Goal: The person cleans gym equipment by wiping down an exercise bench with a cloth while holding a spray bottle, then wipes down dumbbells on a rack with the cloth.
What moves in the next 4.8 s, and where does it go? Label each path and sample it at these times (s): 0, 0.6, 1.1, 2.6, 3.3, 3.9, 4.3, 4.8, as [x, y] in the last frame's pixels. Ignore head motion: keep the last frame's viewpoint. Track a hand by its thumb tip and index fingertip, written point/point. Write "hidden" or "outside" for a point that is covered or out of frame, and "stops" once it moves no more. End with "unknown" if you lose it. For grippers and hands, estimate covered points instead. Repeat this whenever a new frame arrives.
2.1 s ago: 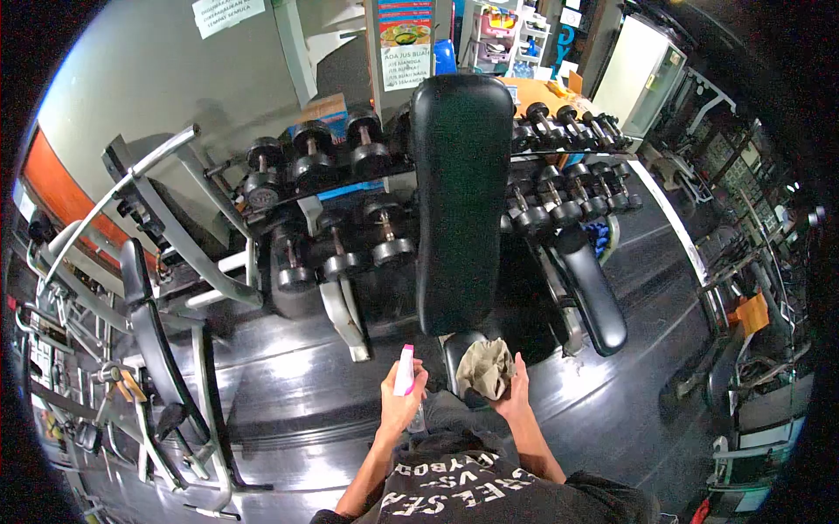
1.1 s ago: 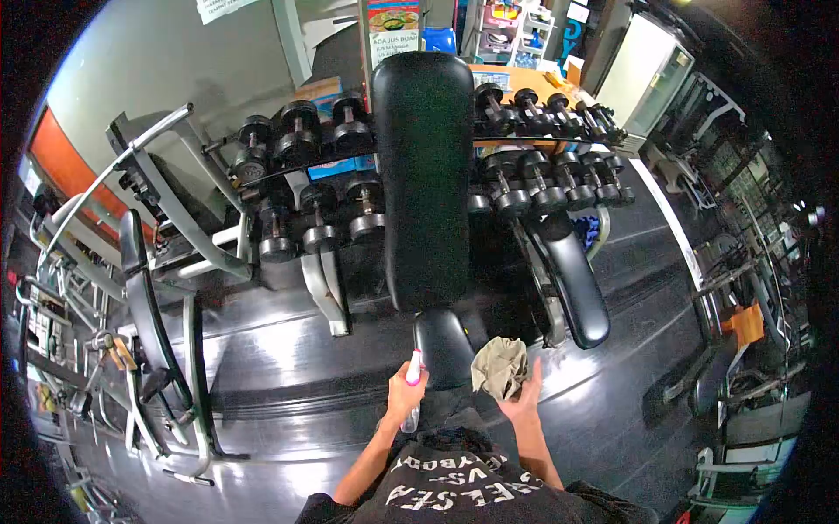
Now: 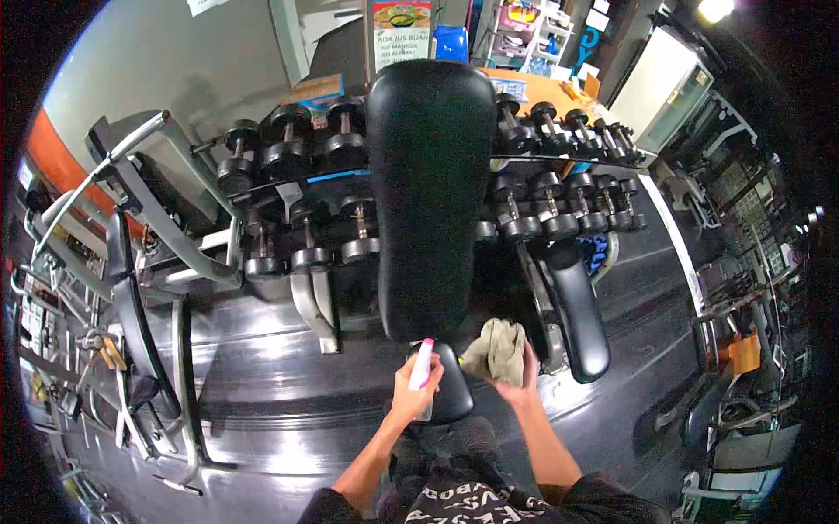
spray bottle with pink and white nozzle: [422, 372] [419, 358] [436, 354] [391, 372] [383, 379] [371, 375] [372, 380] [358, 373]
beige cleaning cloth: [497, 351] [460, 224] [496, 221] [451, 277] [440, 197] [433, 286] [410, 168] [410, 293]
left hand: [441, 364]/[438, 356] [436, 354]/[435, 349] [452, 347]/[449, 339] [408, 368]/[407, 362] [400, 375]/[399, 369] [390, 368]/[388, 362] [391, 374]/[390, 368] [374, 367]/[374, 363]
right hand: [528, 338]/[509, 327] [460, 229]/[457, 211] [493, 226]/[511, 202] [453, 283]/[451, 263] [437, 212]/[430, 186] [434, 286]/[438, 266] [405, 182]/[396, 160] [414, 302]/[407, 286]

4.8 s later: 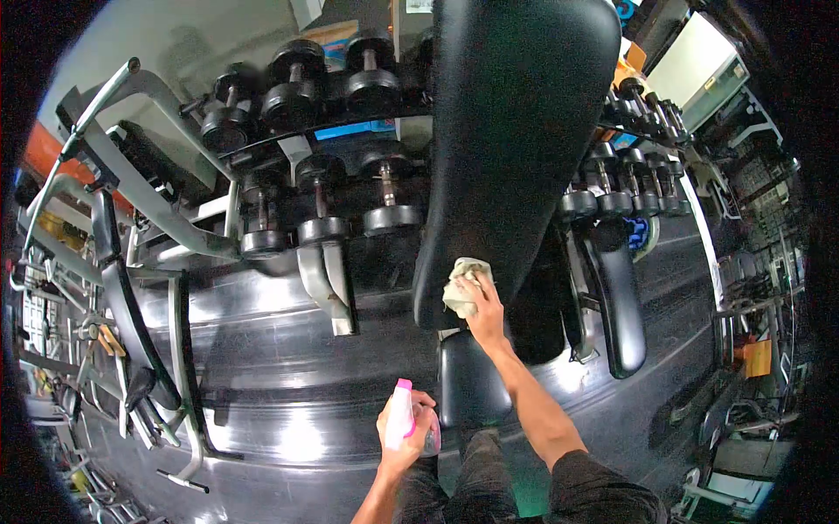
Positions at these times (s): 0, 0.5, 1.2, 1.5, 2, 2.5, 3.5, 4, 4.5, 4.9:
spray bottle with pink and white nozzle: [404, 415] [398, 411] [385, 417] [375, 417] [361, 428] [391, 432] [506, 411] [521, 396] [512, 399] [498, 405]
beige cleaning cloth: [464, 286] [470, 151] [449, 220] [409, 170] [413, 241] [411, 269] [543, 261] [571, 141] [517, 282] [545, 139]
left hand: [428, 406]/[428, 399] [422, 403]/[420, 396] [408, 406]/[404, 399] [399, 405]/[393, 398] [380, 415]/[377, 411] [411, 420]/[409, 414] [524, 400]/[520, 391] [538, 385]/[535, 376] [527, 387]/[527, 381] [515, 394]/[512, 385]
right hand: [468, 297]/[461, 276] [466, 167]/[443, 140] [445, 230]/[431, 213] [413, 173]/[410, 167] [411, 248]/[410, 242] [411, 282]/[407, 274] [555, 268]/[544, 267] [564, 161]/[562, 141] [521, 290]/[513, 276] [534, 159]/[533, 137]

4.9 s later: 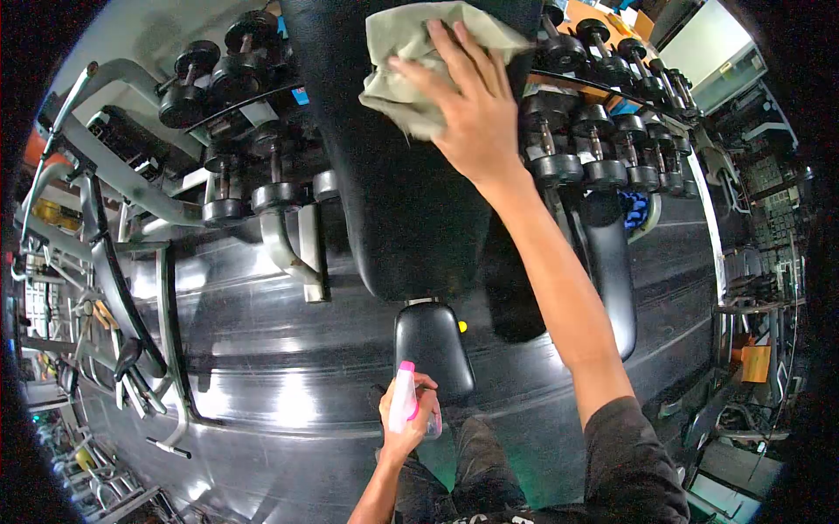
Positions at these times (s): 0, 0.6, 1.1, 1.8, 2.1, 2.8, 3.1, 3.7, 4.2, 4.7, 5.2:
spray bottle with pink and white nozzle: [406, 400] [349, 416] [359, 422] [341, 431] [337, 432] [340, 428] [343, 426] [356, 418] [371, 406] [382, 408] [374, 417]
beige cleaning cloth: [433, 65] [408, 258] [382, 142] [347, 219] [339, 226] [368, 291] [387, 303] [408, 307] [444, 302] [497, 288] [476, 282]
left hand: [430, 389]/[427, 378] [370, 403]/[367, 396] [380, 411]/[377, 403] [360, 418]/[356, 410] [353, 418]/[348, 412] [352, 415]/[351, 413] [358, 413]/[355, 410] [374, 405]/[371, 400] [388, 392]/[384, 389] [401, 397]/[397, 391] [395, 406]/[393, 400]
right hand: [429, 96]/[402, 63] [420, 264]/[403, 250] [381, 159]/[353, 141] [357, 234]/[329, 218] [337, 245]/[335, 236] [370, 302]/[368, 295] [387, 314]/[384, 307] [419, 310]/[408, 307] [455, 304]/[435, 301] [500, 279]/[498, 271] [486, 266]/[480, 258]

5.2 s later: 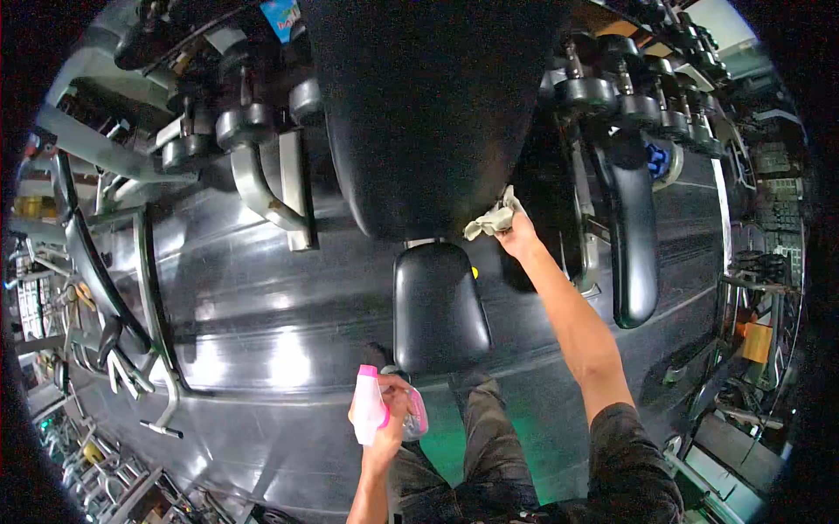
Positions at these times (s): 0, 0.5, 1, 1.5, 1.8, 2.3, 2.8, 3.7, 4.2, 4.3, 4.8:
spray bottle with pink and white nozzle: [374, 406] [366, 459] [350, 441] [397, 406] [437, 415] [414, 426] [373, 433] [356, 427] [369, 410] [362, 408] [313, 402]
beige cleaning cloth: [496, 217] [558, 74] outside [503, 166] [491, 231] [489, 78] [468, 201] [448, 200] [481, 122] [449, 94] [435, 143]
left hand: [402, 389]/[399, 381] [404, 448]/[403, 438] [381, 431]/[379, 421] [434, 399]/[430, 384] [477, 412]/[474, 391] [451, 419]/[448, 401] [408, 426]/[405, 412] [390, 415]/[384, 403] [407, 397]/[402, 382] [397, 397]/[393, 383] [343, 394]/[341, 386]
right hand: [508, 198]/[501, 189] [568, 34]/[551, 22] [578, 21]/outside [513, 189]/[503, 150] [505, 224]/[508, 197] [476, 97]/[491, 43] [474, 225]/[467, 184] [448, 227]/[433, 193] [462, 148]/[488, 90] [417, 130]/[422, 68] [420, 169]/[406, 136]

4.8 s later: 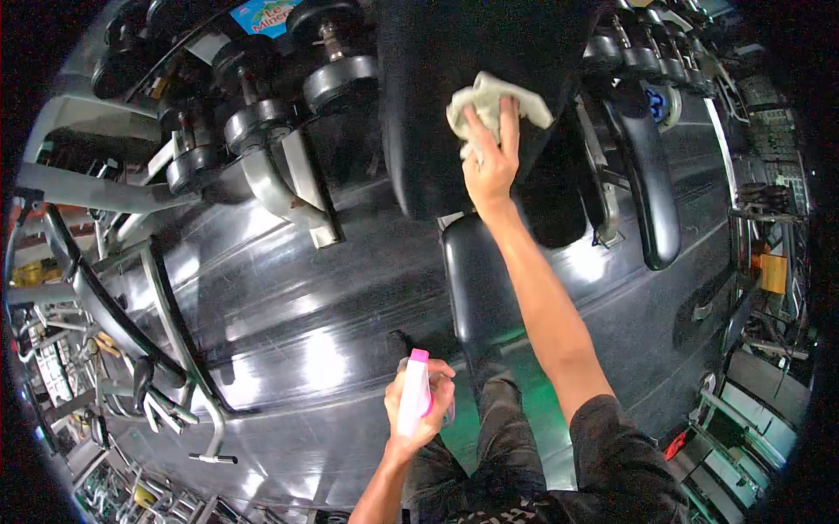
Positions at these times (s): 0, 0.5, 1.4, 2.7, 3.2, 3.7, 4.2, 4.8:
spray bottle with pink and white nozzle: [417, 394] [388, 399] [370, 412] [405, 433] [421, 432] [402, 413] [419, 417] [433, 398]
beige cleaning cloth: [493, 110] [495, 167] [448, 176] [449, 235] [480, 101] [457, 203] [459, 210] [509, 113]
left hand: [447, 378]/[444, 370] [422, 383]/[411, 370] [400, 399]/[393, 387] [436, 418]/[428, 407] [455, 417]/[450, 408] [431, 399]/[425, 389] [451, 403]/[446, 393] [466, 384]/[459, 372]
right hand: [477, 137]/[467, 106] [491, 179]/[502, 149] [449, 194]/[448, 162] [457, 229]/[449, 206] [475, 131]/[462, 95] [456, 225]/[447, 199] [469, 196]/[463, 185] [501, 140]/[490, 110]

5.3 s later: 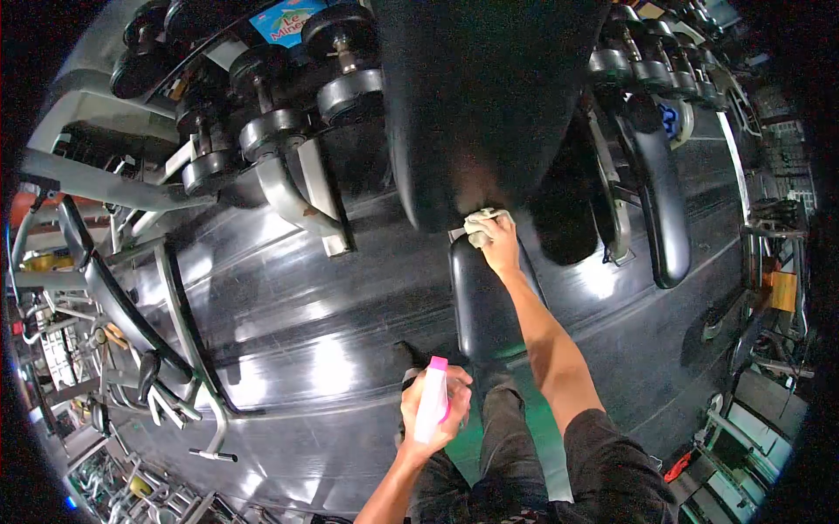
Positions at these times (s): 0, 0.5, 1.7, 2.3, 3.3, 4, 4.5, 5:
spray bottle with pink and white nozzle: [433, 401] [440, 388] [471, 380] [486, 365] [494, 382] [494, 372] [487, 396] [485, 471]
beige cleaning cloth: [482, 225] [577, 144] [553, 208] [563, 109] [592, 143] [537, 229] [593, 328] [598, 421]
left hand: [465, 385]/[461, 375] [471, 372]/[466, 361] [504, 364]/[499, 353] [514, 349]/[512, 339] [523, 365]/[518, 355] [514, 358]/[509, 349] [500, 384]/[495, 382] [498, 463]/[492, 458]
right hand: [488, 233]/[482, 215] [587, 139]/[609, 121] [560, 215]/[568, 188] [552, 121]/[575, 92] [608, 127]/[607, 116] [539, 214]/[539, 202] [610, 317]/[606, 306] [626, 413]/[612, 399]

